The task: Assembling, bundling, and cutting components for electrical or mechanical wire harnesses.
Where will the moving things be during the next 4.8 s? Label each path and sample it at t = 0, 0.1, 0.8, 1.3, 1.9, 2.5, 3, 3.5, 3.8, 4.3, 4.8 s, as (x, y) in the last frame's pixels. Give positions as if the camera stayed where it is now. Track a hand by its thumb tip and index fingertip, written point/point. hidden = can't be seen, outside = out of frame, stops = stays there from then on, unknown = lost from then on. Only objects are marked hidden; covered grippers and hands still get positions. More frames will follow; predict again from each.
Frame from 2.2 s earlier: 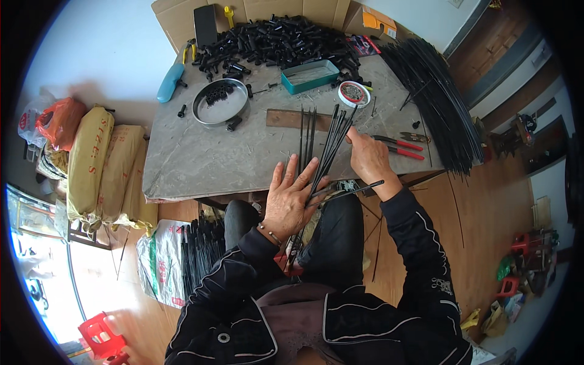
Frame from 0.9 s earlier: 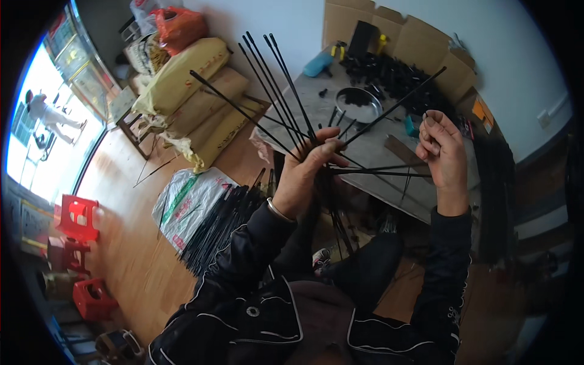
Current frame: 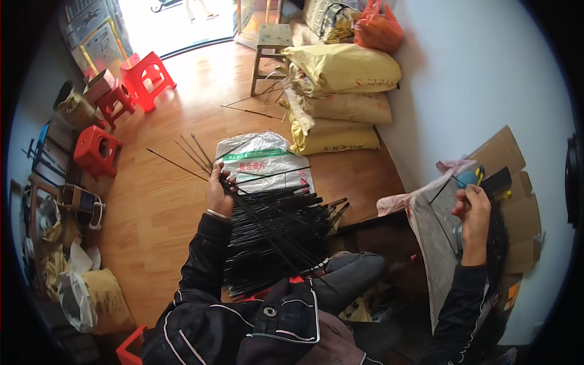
bundle of black umbrella ribs: (234, 193) (225, 199) (260, 205) (363, 207) (388, 240) (413, 256) (440, 251) (427, 227) (432, 252) (436, 298) (436, 305)
single black hinged rib: (443, 196) (431, 155) (235, 133) stops
left hand: (217, 164)/(223, 163) (207, 173)/(215, 173) (243, 183)/(250, 183) (358, 176)/(368, 176) (393, 205)/(398, 200) (421, 232)/(426, 237) (451, 234)/(454, 229) (437, 214)/(441, 212) (441, 252)/(442, 247) (449, 286)/(446, 289) (452, 290)/(446, 297)
right hand: (471, 185)/(467, 186) (449, 154)/(445, 154) (295, 253)/(299, 230) (364, 273)/(359, 275) (372, 286)/(368, 289) (387, 303)/(377, 304) (401, 328)/(399, 318) (417, 329)/(412, 327) (439, 320)/(434, 314) (429, 311)/(431, 307) (469, 341)/(467, 342)

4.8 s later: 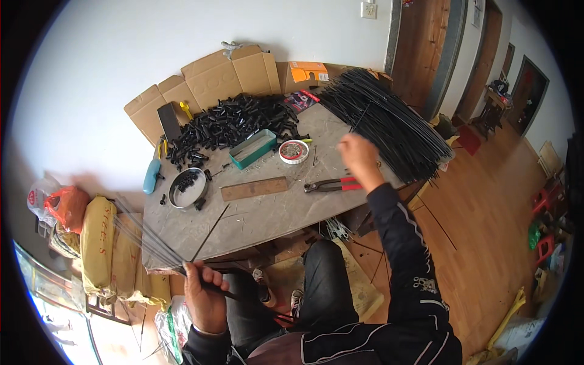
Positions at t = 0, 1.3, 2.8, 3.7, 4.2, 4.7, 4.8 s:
bundle of black umbrella ribs: (203, 281) (205, 205) (212, 237) (252, 225) (241, 216) (248, 214) (245, 212)
left hand: (185, 263)/(201, 263) (200, 194)/(217, 186) (212, 252)/(232, 247) (252, 259)/(251, 252) (247, 204)/(255, 192) (255, 213)/(260, 199) (254, 211)/(258, 196)
right hand: (341, 148)/(344, 148) (266, 265)/(271, 262) (236, 224)/(228, 217) (244, 217)/(238, 220) (268, 216)/(259, 205) (247, 190)/(238, 172) (245, 179)/(238, 165)

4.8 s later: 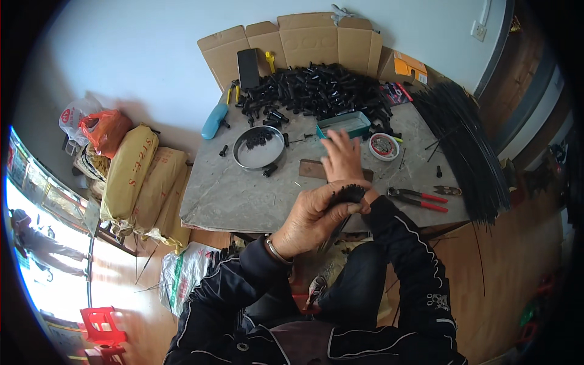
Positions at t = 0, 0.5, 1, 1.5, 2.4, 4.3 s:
thin silver wire pin: hidden hidden (356, 86) (365, 172) (371, 178) (350, 175)
left hand: (355, 209)/(363, 192) (356, 199)/(366, 186) (357, 190)/(366, 178) (351, 184)/(360, 173) (361, 198)/(372, 186) (347, 213)/(352, 189)
right hand: (327, 156)/(325, 138) (338, 123)/(338, 124) (360, 102)/(357, 102) (385, 184)/(377, 170) (389, 182)/(386, 177) (360, 183)/(365, 173)

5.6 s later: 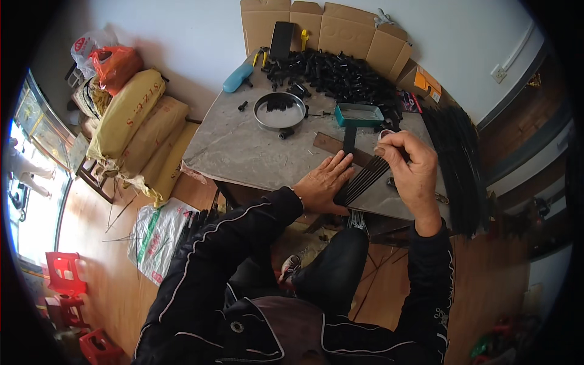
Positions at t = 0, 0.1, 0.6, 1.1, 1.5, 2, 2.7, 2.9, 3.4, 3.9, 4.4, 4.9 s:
bundle of black umbrella ribs: (345, 187) (342, 193) (340, 200) (340, 194) (342, 196) (340, 195) (341, 194) hidden hidden hidden hidden (343, 199)
thin silver wire pin: (383, 159) (384, 161) (390, 171) (396, 201) (397, 208) (389, 201) (383, 175) hidden hidden hidden hidden (393, 189)
thin silver wire pin: hidden hidden hidden hidden (362, 110) (356, 149) stops
left hand: (346, 213)/(352, 167) (343, 220)/(349, 175) (340, 233)/(347, 185) (340, 237)/(348, 189) stops
right hand: (382, 147)/(384, 145) (381, 157)/(380, 157) (352, 135)/(353, 134) (355, 114)/(357, 114) (367, 108)/(369, 108) (364, 149)/(363, 147) (363, 150)/(361, 147) (363, 148)/(361, 145) (364, 147)/(363, 144) (362, 146)/(359, 141) (368, 148)/(368, 147) (358, 117)/(359, 116)

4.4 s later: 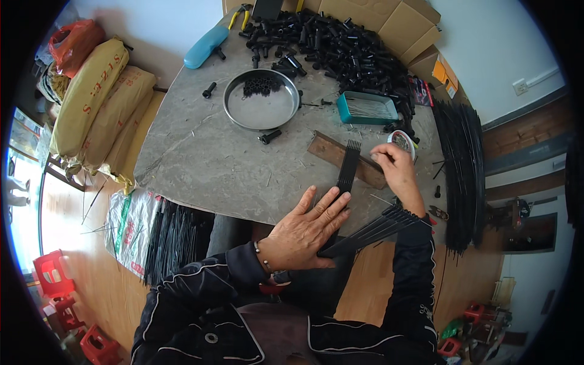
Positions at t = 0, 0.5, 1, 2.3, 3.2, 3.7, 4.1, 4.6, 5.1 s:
bundle of black umbrella ribs: hidden (339, 223) (336, 223) hidden hidden hidden (339, 225) (350, 220) (369, 213)
thin silver wire pin: hidden hidden (376, 118) (352, 154) (356, 154) (358, 154) (360, 154) hidden hidden
right hand: (375, 154)/(374, 151) (364, 107)/(365, 105) (391, 122)/(391, 120) (371, 156)/(370, 154) (370, 154)/(367, 149) (370, 153)/(365, 144) (377, 152)/(375, 138) (376, 178)/(370, 163) (338, 248)/(327, 222)

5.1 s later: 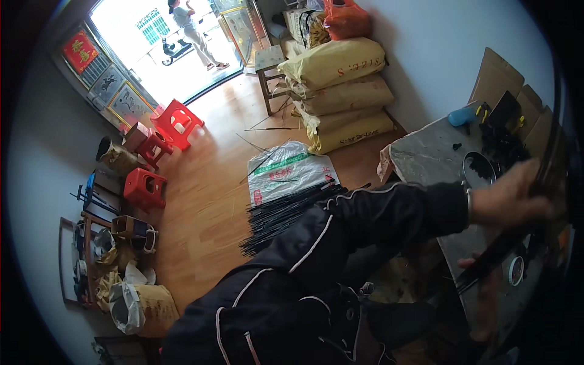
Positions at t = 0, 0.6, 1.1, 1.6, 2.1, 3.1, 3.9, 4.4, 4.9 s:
bundle of black umbrella ribs: (522, 219) (497, 249) (482, 264) (420, 280) (423, 284) (405, 306) (407, 300) (413, 298) (425, 299)
thin silver wire pin: hidden hidden hidden hidden (438, 278) (442, 296) (437, 295) (437, 289) (439, 291)
thin silver wire pin: hidden hidden hidden hidden (441, 275) (446, 293) (440, 293) (441, 287) (443, 288)
left hand: (534, 229)/(546, 204) (380, 312)/(388, 310) (474, 278)/(468, 279) (420, 287)/(420, 292) (434, 290)/(435, 294) (433, 292)/(443, 288) (426, 289)/(440, 284) (491, 165)/(496, 166) (502, 165)/(504, 158)
right hand: (475, 270)/(475, 256) (384, 317)/(381, 313) (407, 298)/(415, 285) (369, 298)/(370, 306) (375, 309)/(373, 304) (453, 304)/(454, 304) (408, 289)/(411, 280) (422, 289)/(418, 279) (426, 289)/(425, 282)

